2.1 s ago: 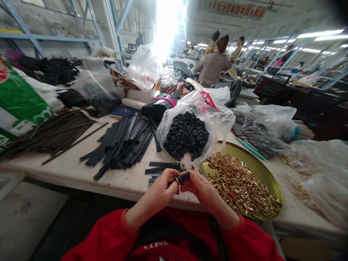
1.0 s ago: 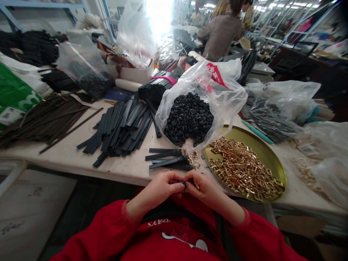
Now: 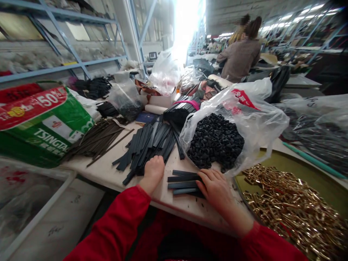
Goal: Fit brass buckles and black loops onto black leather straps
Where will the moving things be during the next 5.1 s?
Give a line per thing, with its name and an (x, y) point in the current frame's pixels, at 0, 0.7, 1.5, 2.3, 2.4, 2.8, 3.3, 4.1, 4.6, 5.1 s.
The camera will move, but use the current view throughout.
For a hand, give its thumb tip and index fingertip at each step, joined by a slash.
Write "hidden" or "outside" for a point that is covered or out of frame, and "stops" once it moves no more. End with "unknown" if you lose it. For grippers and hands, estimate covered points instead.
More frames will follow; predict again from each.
black leather strap: hidden (184, 189) (181, 209) (204, 190) (205, 194) (205, 194) (208, 201) (215, 194) (215, 195) (206, 196)
small black loop: hidden hidden (200, 159) (214, 187) (216, 190) (213, 191) (216, 196) (221, 193) hidden hidden
brass buckle: hidden hidden hidden hidden hidden hidden hidden hidden (239, 186) (219, 208)
left hand: (162, 163)/(160, 163) (174, 191)/(174, 192) (187, 178)/(185, 178) (204, 195)/(202, 190) (205, 199)/(204, 190) (207, 199)/(205, 200) (206, 203)/(203, 207) (218, 199)/(217, 190) (213, 197)/(211, 204) (212, 202)/(210, 207)
right hand: (198, 180)/(196, 174) (201, 189)/(198, 188) (201, 162)/(201, 162) (213, 182)/(214, 186) (215, 181)/(214, 186) (217, 188)/(217, 188) (217, 197)/(219, 196) (228, 188)/(228, 187) (243, 186)/(241, 187) (218, 221)/(207, 197)

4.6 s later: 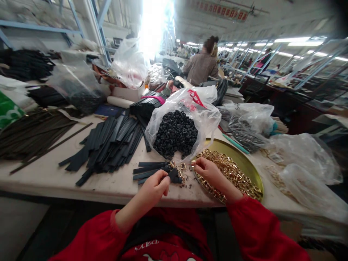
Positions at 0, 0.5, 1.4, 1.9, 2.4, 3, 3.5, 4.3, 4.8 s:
black leather strap: (172, 175) (165, 177) (164, 185) (166, 188) (168, 185) (170, 186) (170, 188) (160, 168) (165, 170)
brass buckle: (192, 167) (173, 184) (171, 179) (173, 182) (167, 187) (166, 187) (168, 189) hidden hidden
small black loop: hidden hidden hidden hidden hidden hidden hidden (175, 155) (173, 167)
left hand: (170, 177)/(169, 184) (169, 182)/(168, 186) (170, 186)/(170, 187) (167, 191)/(168, 192) (170, 191)/(166, 194) (169, 189)/(168, 194) (171, 193)/(165, 197) (161, 169)/(162, 173) (167, 171)/(167, 173)
right hand: (194, 166)/(193, 168) (171, 194)/(165, 178) (174, 178)/(173, 181) (175, 181)/(177, 182) (171, 184)/(171, 189) (169, 188)/(173, 188) (169, 190)/(173, 190) (176, 156)/(175, 158) (173, 169)/(175, 168)

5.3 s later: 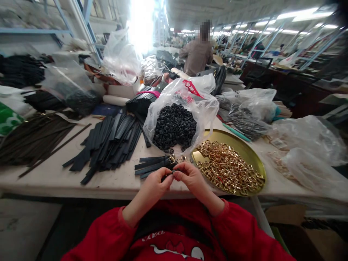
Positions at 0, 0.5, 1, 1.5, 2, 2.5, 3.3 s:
black leather strap: (167, 174) (166, 178) (165, 177) (168, 181) (172, 191) stops
small black loop: (173, 171) (169, 178) (168, 177) (168, 182) (170, 192) stops
left hand: (173, 177)/(173, 176) (169, 179)/(166, 172) (169, 177)/(168, 177) (170, 183)/(170, 181) (172, 192)/(172, 190) (173, 197)/(173, 194) (173, 196)/(174, 192)
right hand: (174, 173)/(176, 170) (170, 174)/(167, 175) (169, 172)/(173, 176) (168, 179)/(173, 178) (172, 191)/(172, 192) (172, 192)/(174, 194) (173, 192)/(174, 195)

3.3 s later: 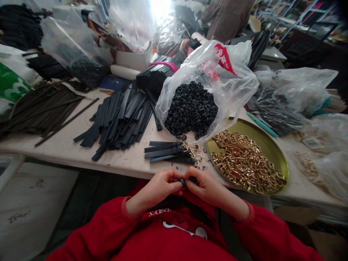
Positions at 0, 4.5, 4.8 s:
left hand: (185, 186)/(186, 181) (148, 147)/(150, 144) (149, 137)/(148, 136)
right hand: (186, 181)/(187, 185) (262, 197)/(256, 185) (216, 183)/(208, 173)

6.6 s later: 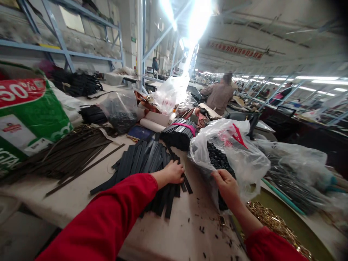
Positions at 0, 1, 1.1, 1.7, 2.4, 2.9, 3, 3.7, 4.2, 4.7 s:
black leather strap: hidden hidden hidden (160, 191) outside (230, 251) outside outside outside outside
small black loop: hidden hidden hidden hidden hidden hidden hidden (220, 219) (240, 243) outside
clear plastic bag of black loops: (227, 158) (234, 175) stops
pile of black leather straps: (146, 170) (154, 180) stops
left hand: (185, 179)/(183, 173) (156, 188)/(157, 179) (145, 216)/(148, 206) (162, 204)/(160, 208) outside (198, 243)/(196, 245) (201, 231)/(203, 233) (212, 243)/(223, 250) (229, 260)/outside outside
right hand: (214, 171)/(212, 177) outside/(186, 260) outside outside/(200, 252) (237, 244)/(237, 251) outside outside (222, 222)/(221, 222) (246, 241)/(238, 238) outside

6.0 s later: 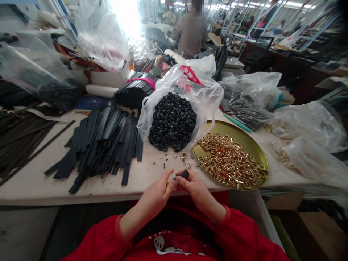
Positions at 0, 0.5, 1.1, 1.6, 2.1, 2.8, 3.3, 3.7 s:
black leather strap: (179, 178) (164, 170) (164, 179) (173, 182) (173, 186) (176, 192) (174, 190) (165, 171)
brass buckle: (184, 156) (181, 154) (173, 180) (173, 183) (173, 185) (169, 194) (169, 190) hidden
left hand: (176, 181)/(174, 170) (162, 176)/(166, 178) (169, 187)/(168, 184) (168, 192)/(172, 192) (172, 197)/(176, 197) (172, 197)/(170, 202) (175, 199)/(171, 192) (167, 173)/(165, 179)
right hand: (177, 178)/(178, 176) (182, 155)/(182, 154) (171, 190)/(168, 175) unknown

